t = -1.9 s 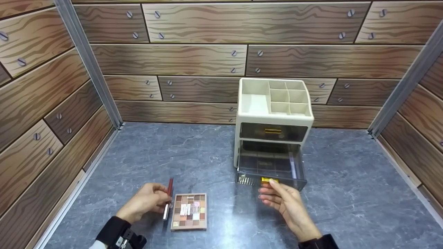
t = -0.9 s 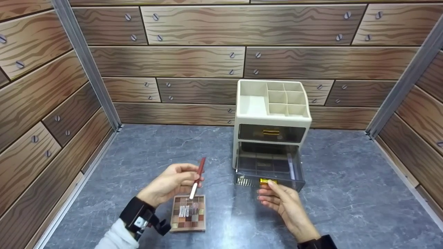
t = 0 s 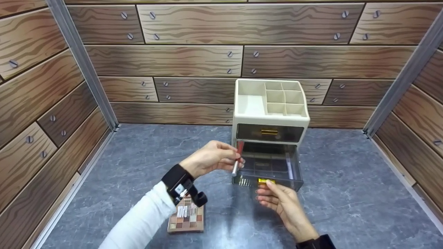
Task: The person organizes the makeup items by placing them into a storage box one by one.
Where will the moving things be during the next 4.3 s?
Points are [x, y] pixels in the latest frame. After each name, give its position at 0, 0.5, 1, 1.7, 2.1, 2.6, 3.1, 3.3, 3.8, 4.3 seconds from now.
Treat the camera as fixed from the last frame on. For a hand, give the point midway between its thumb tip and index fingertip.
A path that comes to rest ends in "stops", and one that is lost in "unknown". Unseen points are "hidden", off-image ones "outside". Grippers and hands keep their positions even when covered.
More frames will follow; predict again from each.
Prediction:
red makeup pencil with silver cap: [237, 158] [251, 157] [258, 160] [281, 168] stops
left hand: [247, 158] [258, 159] [266, 160] [267, 158] [268, 142] [255, 98] [245, 96] [249, 105] [248, 115] [249, 114]

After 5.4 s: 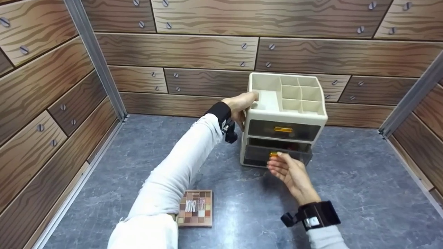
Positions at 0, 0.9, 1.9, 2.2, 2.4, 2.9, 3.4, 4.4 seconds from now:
smoky translucent drawer with gold handle: [263, 163] [263, 163] [273, 162] [274, 167] [274, 170] [274, 177] [275, 182] [276, 182]
left hand: [263, 109] [263, 108] [264, 106] [263, 105] [263, 106] [263, 105] [263, 106] [234, 164]
right hand: [280, 158] [276, 160] [279, 166] [278, 172] [279, 176] [278, 188] [279, 194] [279, 193]

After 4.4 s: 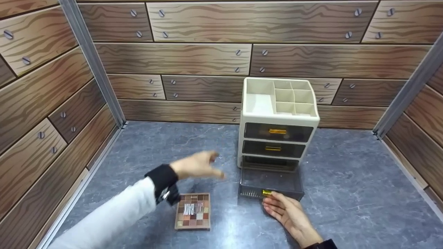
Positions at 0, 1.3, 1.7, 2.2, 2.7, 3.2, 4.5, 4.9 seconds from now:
square eyeshadow palette: [193, 211] [197, 211] [199, 211] [202, 204] [210, 193] [227, 184] [263, 174] [268, 176]
smoky translucent drawer with gold handle: [271, 182] [271, 182] [270, 182] [271, 182] [270, 182] [271, 182] [277, 188] [277, 188]
left hand: [230, 166] [203, 214] [203, 213] [207, 206] [215, 195] [233, 186] [267, 178] [271, 180]

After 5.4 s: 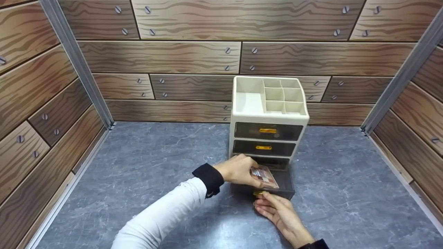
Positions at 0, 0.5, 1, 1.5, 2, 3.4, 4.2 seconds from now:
left hand: [266, 178] [266, 179] [267, 180] [269, 153] [240, 100] [250, 110] unknown

